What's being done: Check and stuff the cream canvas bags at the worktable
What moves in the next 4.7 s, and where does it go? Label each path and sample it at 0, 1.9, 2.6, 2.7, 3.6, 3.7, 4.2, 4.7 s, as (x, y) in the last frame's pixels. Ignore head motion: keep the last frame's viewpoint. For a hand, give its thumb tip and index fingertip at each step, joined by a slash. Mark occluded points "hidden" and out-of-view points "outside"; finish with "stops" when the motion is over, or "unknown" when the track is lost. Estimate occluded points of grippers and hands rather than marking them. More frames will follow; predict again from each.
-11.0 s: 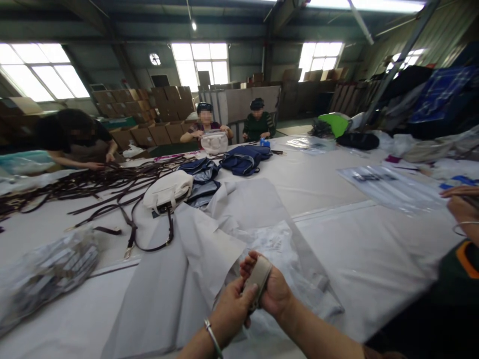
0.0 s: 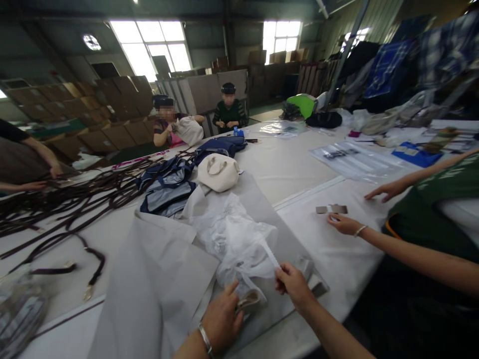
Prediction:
folded beige webbing strap: (251, 299) hidden (234, 304) (230, 300) (236, 305) (236, 306) (234, 309) (232, 300)
white paper strip: (269, 253) hidden (227, 286) (232, 305) (239, 297) (237, 300) (240, 303) (234, 293)
right hand: (275, 269)/(277, 277) (263, 260)/(264, 267) (250, 322)/(257, 336) (248, 331)/(258, 344) (237, 301)/(237, 303) (237, 300)/(241, 313) (241, 298)/(237, 278) (241, 300)/(234, 282)

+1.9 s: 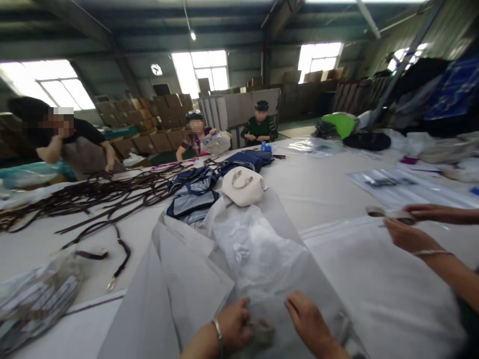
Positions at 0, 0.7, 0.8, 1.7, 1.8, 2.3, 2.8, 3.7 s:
folded beige webbing strap: hidden outside (249, 351) (254, 358) (254, 358) outside (249, 349) (248, 352)
white paper strip: hidden (246, 330) (250, 358) (258, 348) (255, 352) (259, 357) (252, 339) (249, 342)
right hand: (288, 302)/(288, 312) outside outside (256, 355)/(255, 356) (257, 353)/outside (261, 351)/(256, 319) (260, 354)/(252, 324) (249, 350)/(245, 342)

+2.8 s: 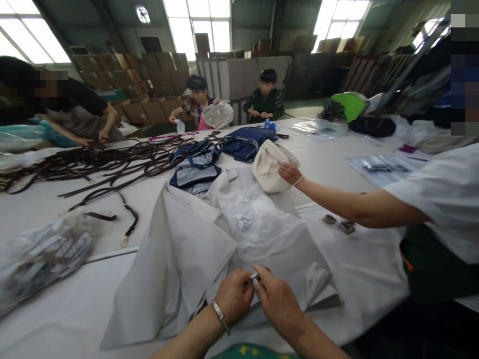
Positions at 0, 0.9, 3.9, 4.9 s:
cream canvas bag: (274, 167) (274, 167) (274, 167) (321, 186)
right hand: (261, 285)/(254, 267) (254, 281)/(250, 277) (331, 250)/(319, 243) (316, 217)/(317, 213)

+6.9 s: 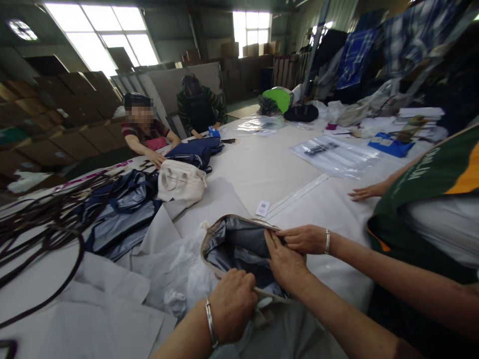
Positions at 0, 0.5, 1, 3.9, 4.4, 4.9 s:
folded beige webbing strap: (263, 316) (257, 258) (302, 204) hidden hidden hidden
white paper strip: hidden (237, 250) (303, 204) hidden hidden hidden
cream canvas bag: (249, 259) (250, 269) (254, 275) hidden hidden (255, 274)
large light grey sheet: (123, 304) (123, 304) (123, 304) (123, 304) (123, 304) outside
left hand: (251, 316)/(247, 313) (248, 262)/(251, 266) (248, 315)/(243, 297) unknown
right hand: (274, 258)/(265, 231) (253, 288)/(247, 286) (297, 218)/(295, 220) unknown

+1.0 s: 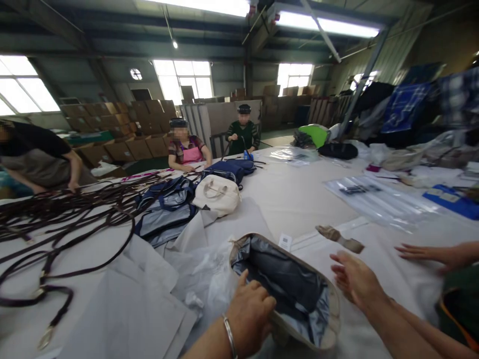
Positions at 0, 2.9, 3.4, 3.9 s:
translucent plastic bag of white strips: (206, 287) hidden outside outside
large light grey sheet: (153, 304) (153, 304) (153, 304) outside

